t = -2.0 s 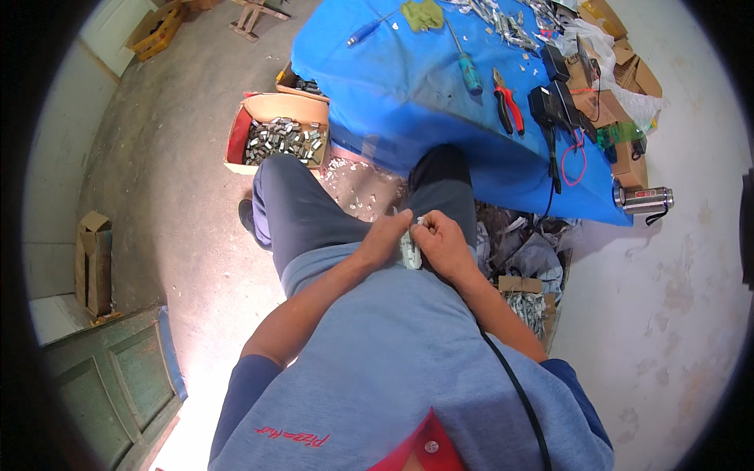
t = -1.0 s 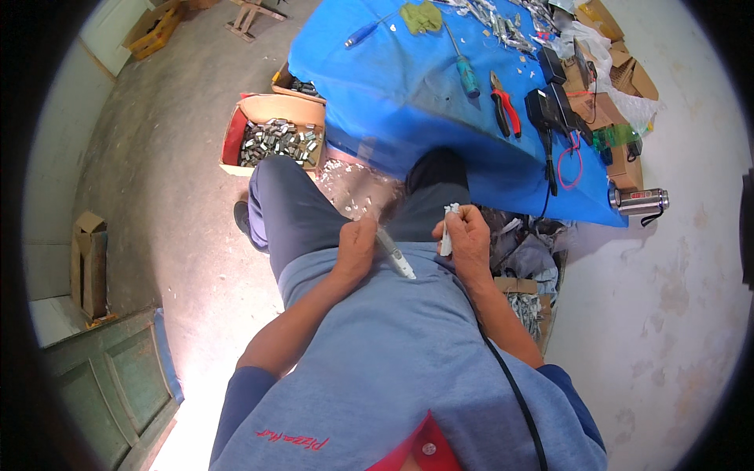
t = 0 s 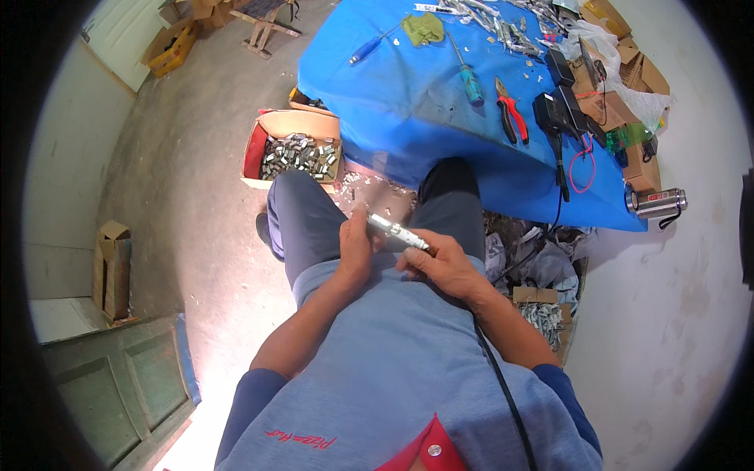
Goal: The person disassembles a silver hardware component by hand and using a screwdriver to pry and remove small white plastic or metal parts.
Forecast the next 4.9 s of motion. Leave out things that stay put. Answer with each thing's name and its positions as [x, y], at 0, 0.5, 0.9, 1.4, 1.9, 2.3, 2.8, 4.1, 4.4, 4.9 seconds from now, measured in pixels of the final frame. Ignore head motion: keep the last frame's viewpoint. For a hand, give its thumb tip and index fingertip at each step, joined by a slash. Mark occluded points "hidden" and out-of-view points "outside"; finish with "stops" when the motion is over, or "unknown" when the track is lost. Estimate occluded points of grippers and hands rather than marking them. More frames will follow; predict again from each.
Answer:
silver metal hardware component: [392, 230] [416, 224] [421, 228] [447, 195] [428, 126] [424, 118] [427, 115] stops
teal-handled screwdriver: [464, 68] [464, 68] [464, 68] [464, 68] [464, 68] [481, 80] [513, 160] [503, 176] stops
left hand: [359, 205]/[374, 231] [376, 212]/[382, 240] [395, 223]/[392, 245] [433, 205]/[418, 223] [436, 139]/[424, 154] [434, 125]/[421, 144] [438, 129]/[424, 142] stops
right hand: [405, 255]/[396, 243] [430, 239]/[423, 218] [441, 236]/[425, 219] [465, 198]/[446, 189] [477, 83]/[485, 72] [486, 103]/[482, 95] [532, 185]/[525, 166] [520, 194]/[512, 180] stops

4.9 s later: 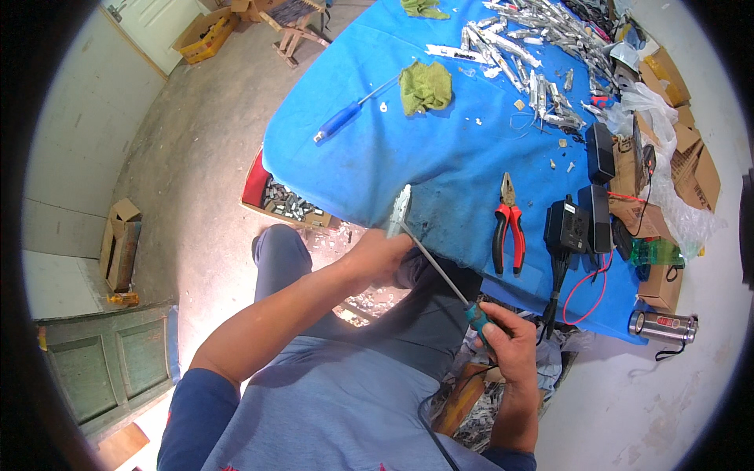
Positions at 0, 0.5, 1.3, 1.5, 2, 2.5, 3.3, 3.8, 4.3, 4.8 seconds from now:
silver metal hardware component: [399, 213] [396, 212] [443, 267] [429, 243] [402, 214] stops
teal-handled screwdriver: [469, 306] [470, 305] [434, 270] [496, 279] [486, 302] [482, 300] stops
left hand: [415, 237]/[392, 257] [417, 234]/[397, 259] [443, 282]/[431, 276] [435, 270]/[416, 283] [414, 240]/[392, 257] stops
right hand: [486, 328]/[482, 308] [485, 328]/[484, 307] [461, 300]/[459, 275] [508, 308]/[509, 283] [500, 327]/[501, 302] [497, 324]/[496, 302] stops

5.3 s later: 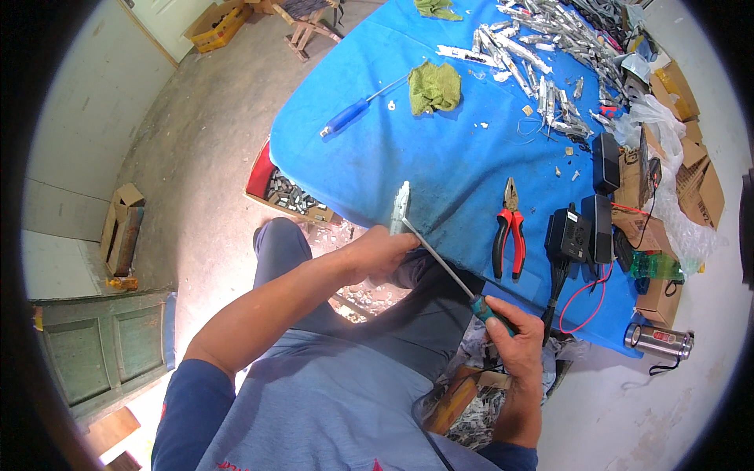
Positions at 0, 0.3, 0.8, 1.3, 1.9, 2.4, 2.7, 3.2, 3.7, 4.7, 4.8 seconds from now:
teal-handled screwdriver: [475, 299] [472, 298] [472, 299] [473, 300] [473, 297] [474, 294] [476, 290] [475, 282] [479, 269] [483, 275] [483, 276]
right hand: [489, 323]/[489, 302] [487, 322]/[488, 298] [486, 321]/[488, 299] [485, 321]/[487, 301] [488, 318]/[488, 298] [489, 319]/[488, 297] [489, 315]/[490, 294] [490, 306]/[489, 285] [498, 284]/[488, 267] [503, 302]/[498, 275] [501, 304]/[496, 276]

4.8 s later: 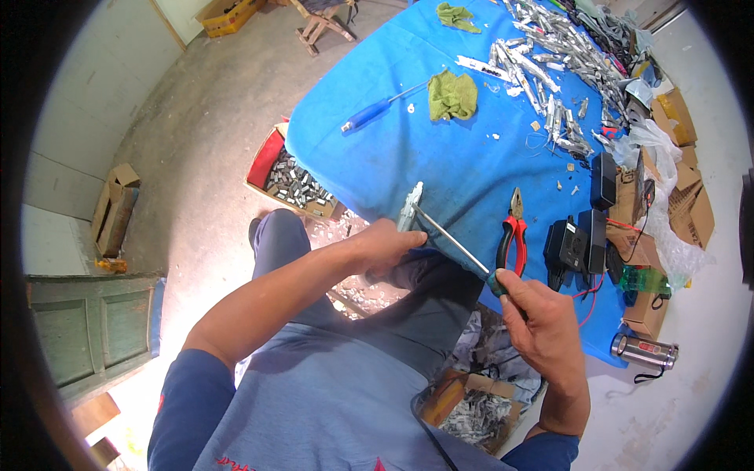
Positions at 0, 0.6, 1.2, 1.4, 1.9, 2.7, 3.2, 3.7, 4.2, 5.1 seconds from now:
teal-handled screwdriver: [491, 276] [484, 270] [489, 277] [486, 278] [480, 274] [484, 261] [479, 265] [480, 264] [479, 266] [472, 272]
left hand: [423, 238]/[397, 250] [421, 230]/[395, 243] [422, 231]/[395, 247] [421, 232]/[397, 248] [423, 232]/[398, 251] [422, 229]/[393, 247] stops
right hand: [507, 302]/[504, 276] [501, 287]/[497, 269] [506, 300]/[503, 276] [502, 302]/[499, 279] [498, 301]/[492, 274] [498, 278]/[491, 260] [490, 285]/[489, 261] [495, 275]/[485, 264] [487, 287]/[486, 263] [479, 293]/[480, 269]

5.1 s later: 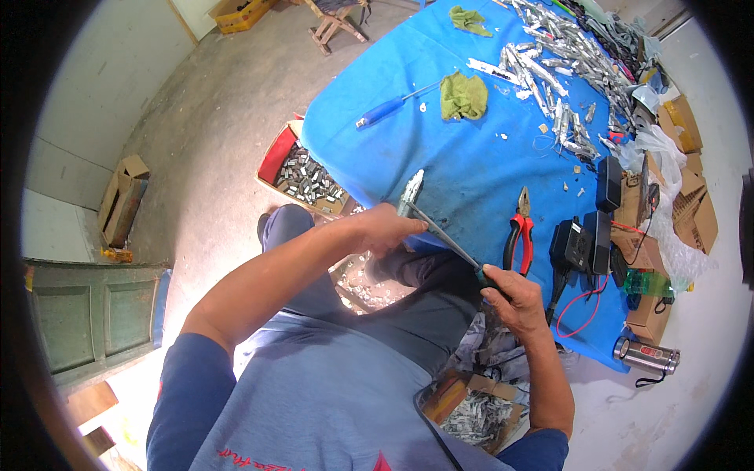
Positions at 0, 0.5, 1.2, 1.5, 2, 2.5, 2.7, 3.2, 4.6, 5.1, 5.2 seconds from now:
teal-handled screwdriver: [479, 268] [479, 270] [480, 270] [467, 276] [477, 274] [471, 275] [473, 272] [481, 264] [471, 268] [450, 283] [449, 283]
right hand: [485, 289]/[488, 266] [485, 293]/[485, 269] [492, 284]/[485, 268] [484, 285]/[472, 274] [483, 295]/[485, 273] [479, 297]/[481, 273] [480, 296]/[483, 270] [492, 279]/[488, 259] [481, 279]/[475, 265] [465, 288]/[450, 282] [465, 289]/[450, 283]

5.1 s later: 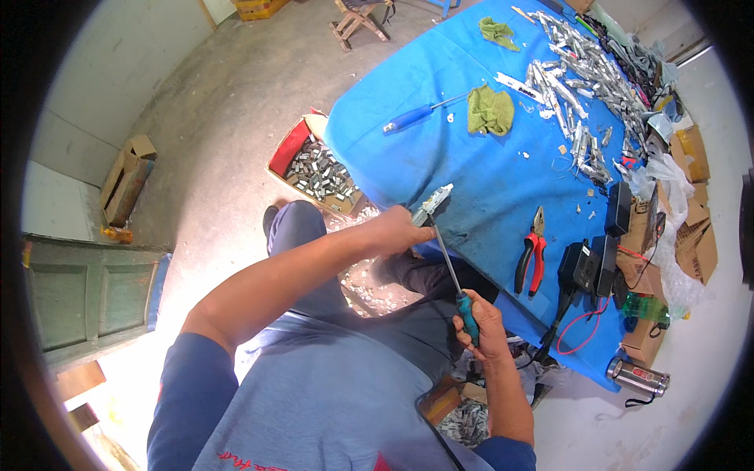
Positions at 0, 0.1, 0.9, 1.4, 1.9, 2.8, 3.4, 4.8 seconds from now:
silver metal hardware component: [430, 206] [429, 208] [433, 216] [439, 219] [435, 219] [422, 267] [417, 222] [422, 206]
teal-handled screwdriver: [461, 294] [459, 294] [463, 296] [469, 300] [484, 302] [432, 244] [420, 216] [441, 173]
left hand: [435, 235]/[405, 246] [435, 234]/[407, 244] [417, 221]/[419, 249] [424, 229]/[422, 252] [410, 219]/[407, 244] [411, 277]/[407, 300] [422, 233]/[408, 253] [419, 214]/[409, 236]
right hand: [475, 300]/[460, 293] [474, 301]/[459, 293] [476, 308]/[463, 298] [484, 311]/[471, 300] [488, 315]/[494, 302] [422, 273]/[427, 249] [453, 239]/[447, 226] [447, 197]/[453, 189]

